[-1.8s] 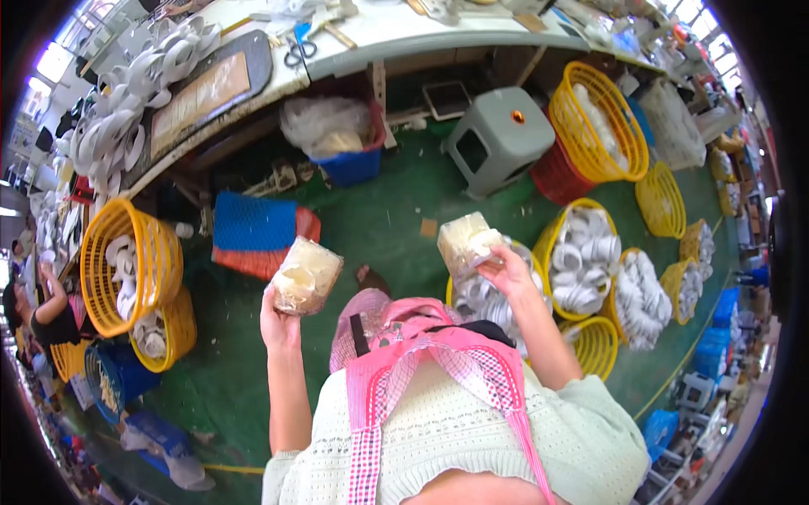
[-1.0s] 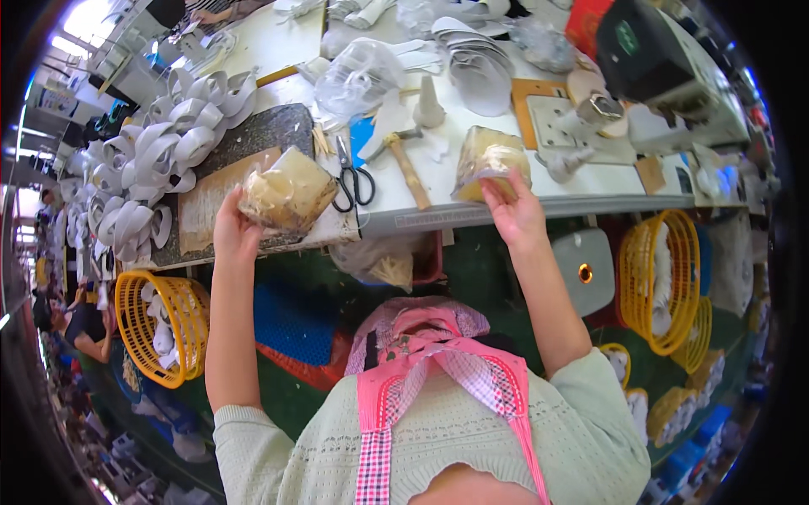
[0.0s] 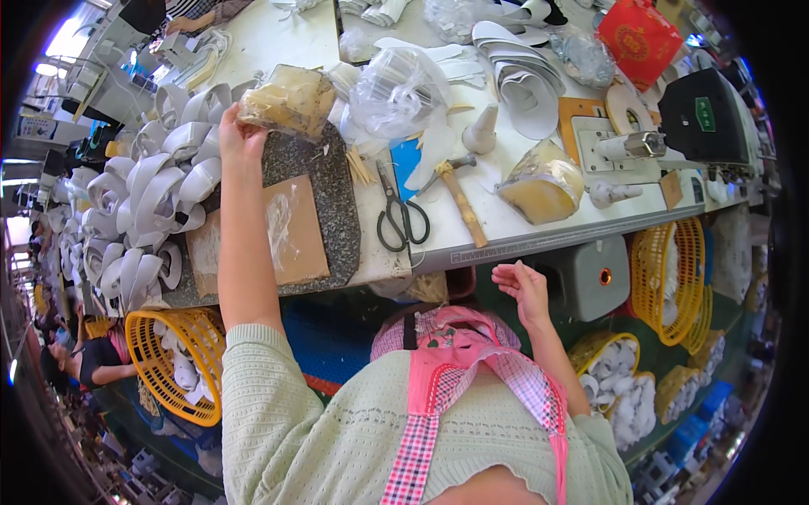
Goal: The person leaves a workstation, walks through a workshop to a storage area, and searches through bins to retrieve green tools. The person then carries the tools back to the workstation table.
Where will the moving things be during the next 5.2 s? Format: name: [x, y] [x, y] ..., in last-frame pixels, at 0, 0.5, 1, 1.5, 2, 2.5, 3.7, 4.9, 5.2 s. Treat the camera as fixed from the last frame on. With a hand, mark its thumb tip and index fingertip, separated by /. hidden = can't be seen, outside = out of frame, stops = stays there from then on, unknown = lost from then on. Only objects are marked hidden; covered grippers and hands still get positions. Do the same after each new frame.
cut plastic glue jug, crusted yellow-brown: [289, 104] [285, 87] [284, 109] stops
white squeeze glue bottle: [612, 194] [612, 194] [612, 194] [612, 194] [613, 193] [561, 143] [575, 146] hidden hidden
left hand: [235, 105]/[249, 99] [236, 93]/[247, 88] [263, 162]/[278, 155] [273, 177]/[283, 172] [424, 230]/[406, 217] [549, 169]/[527, 145] [581, 129]/[557, 103] [344, 498]/[330, 489] outside/[302, 502]
right hand: [519, 262]/[501, 268] [508, 262]/[492, 271] [493, 268]/[483, 273] [514, 259]/[508, 260] [626, 184]/[632, 184] [599, 98]/[577, 106] [617, 125]/[601, 127] [345, 491]/[307, 488] outside

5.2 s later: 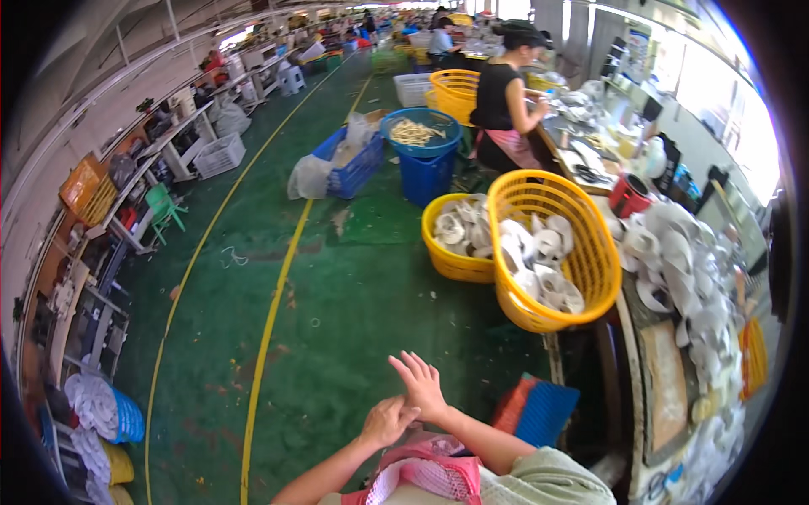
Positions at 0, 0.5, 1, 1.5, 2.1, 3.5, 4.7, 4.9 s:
left hand: [414, 410]/[407, 402] [267, 214]/[274, 230] [229, 137]/[244, 144] [231, 120]/[236, 123] [241, 85]/[245, 87] [314, 42]/[316, 41] [351, 32]/[352, 32] [353, 30]/[354, 31]
right hand: [394, 404]/[391, 361] [261, 214]/[244, 185] [220, 135]/[208, 132] [218, 116]/[206, 113] [244, 82]/[246, 76] [310, 47]/[312, 48] [349, 31]/[348, 28] [353, 29]/[352, 26]

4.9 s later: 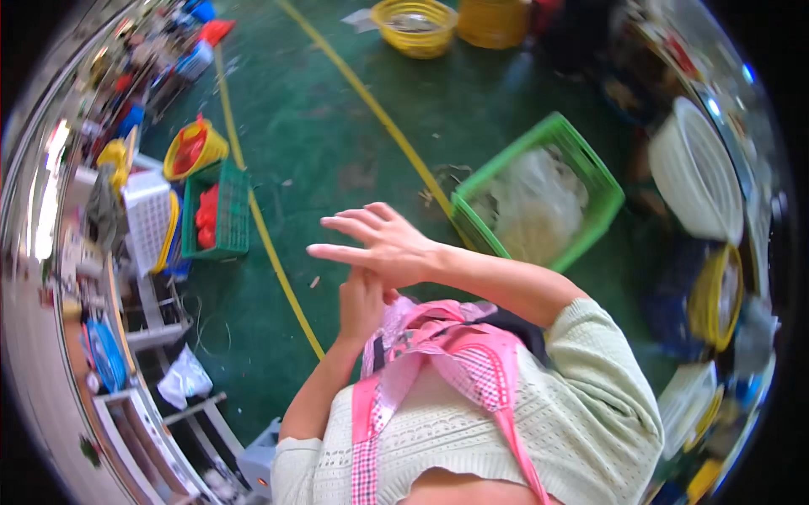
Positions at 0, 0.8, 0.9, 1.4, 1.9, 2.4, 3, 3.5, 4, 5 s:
left hand: [378, 265]/[381, 255] [287, 60]/[286, 64] [274, 81]/[272, 87] [288, 5]/[289, 7] outside outside outside outside outside outside
right hand: [368, 272]/[316, 251] [341, 0]/[348, 2] outside outside outside outside outside outside outside outside

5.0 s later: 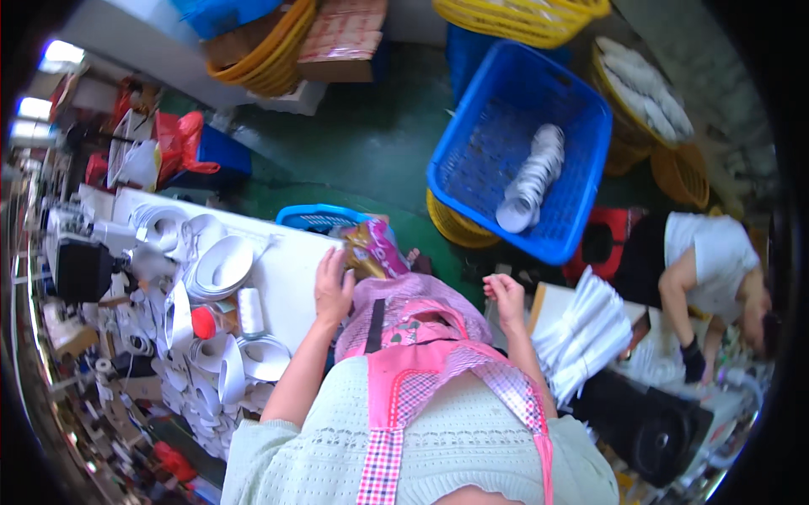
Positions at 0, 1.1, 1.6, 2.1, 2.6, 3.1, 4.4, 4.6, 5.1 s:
red plastic basket with bags and cords: [158, 148] [158, 148] [158, 148] [158, 148] [158, 148] [158, 148] [110, 184] [106, 204] [105, 190]
blue plastic basket with black cables: hidden hidden hidden hidden hidden hidden [124, 156] [124, 156] [182, 165]
left hand: [348, 274]/[341, 251] [286, 252]/[270, 253] [267, 161]/[259, 170] [216, 136]/[221, 147] [151, 177]/[161, 171] [167, 169]/[174, 181] [105, 200]/[107, 206] [99, 219]/[104, 224] [176, 158]/[178, 172]
right hand: [492, 276]/[485, 280] [306, 154]/[312, 155] [270, 129]/[276, 129] [217, 123]/[222, 134] [199, 120]/[194, 118] [159, 120]/[165, 115] [101, 162]/[106, 164] [127, 144]/[132, 145] [186, 128]/[191, 123]

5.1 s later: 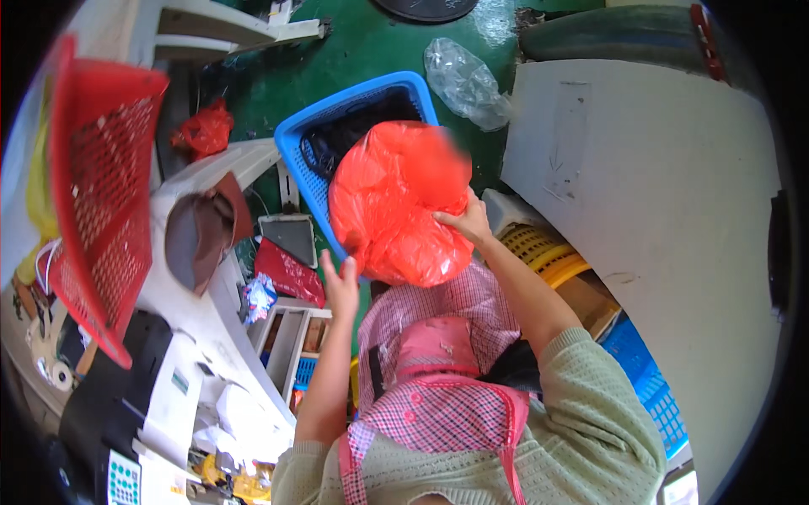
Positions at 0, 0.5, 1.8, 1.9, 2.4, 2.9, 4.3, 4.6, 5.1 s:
blue plastic basket with black cables: [354, 158] [348, 153] [311, 275] [315, 279] [325, 263] [319, 167] [297, 245] stops
stuffed red plastic bag: [401, 202] [404, 204] [380, 306] [380, 307] [378, 293] [364, 247] [315, 387] stops
left hand: [351, 259]/[323, 249] [329, 208]/[328, 203] [314, 332]/[309, 324] [318, 334]/[314, 326] [329, 324]/[327, 317] [342, 204]/[344, 210] [392, 388]/[393, 381] [393, 377]/[392, 369] [386, 390]/[386, 383]
right hand: [438, 215]/[458, 181] [437, 209]/[445, 178] [410, 314]/[410, 268] [410, 315]/[410, 268] [415, 305]/[421, 269] [464, 201]/[467, 171] [321, 354]/[312, 338] [353, 327]/[351, 319] [367, 320]/[364, 312]

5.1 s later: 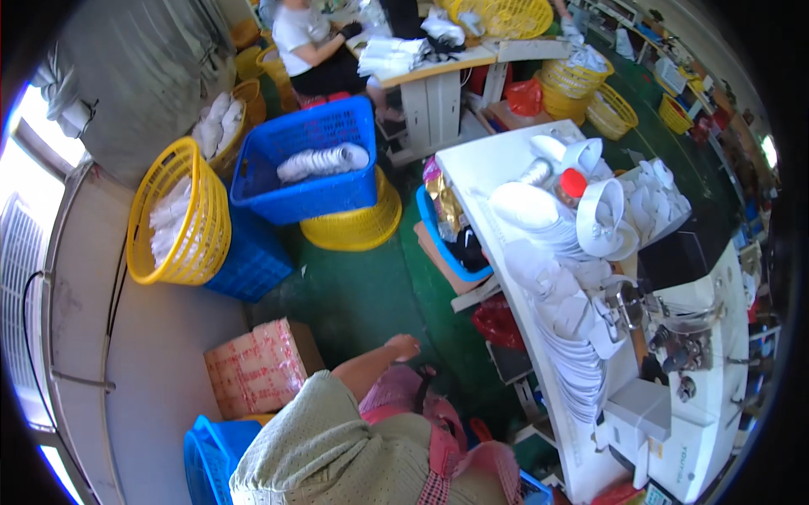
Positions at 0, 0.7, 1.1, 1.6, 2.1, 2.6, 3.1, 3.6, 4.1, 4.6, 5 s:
red plastic basket with bags and cords: [616, 495] [616, 495] [616, 495] [616, 495] outside outside outside outside stops
left hand: [416, 351]/[416, 349] [320, 391]/[294, 386] [341, 378]/[316, 372] [376, 296]/[376, 295] [475, 326]/[471, 321] [468, 350]/[471, 348] [484, 353]/[487, 347] [428, 354]/[428, 349] [308, 325]/[308, 324] [324, 386]/[320, 390] [325, 401]/[330, 406]
right hand: [471, 429]/[472, 423] [496, 327]/[496, 323] [491, 364]/[489, 359] [553, 447]/[552, 444] outside outside [438, 493]/[438, 489] [475, 489]/[461, 484] [499, 353]/[498, 356] [387, 238]/[390, 241] [302, 302]/[295, 293]

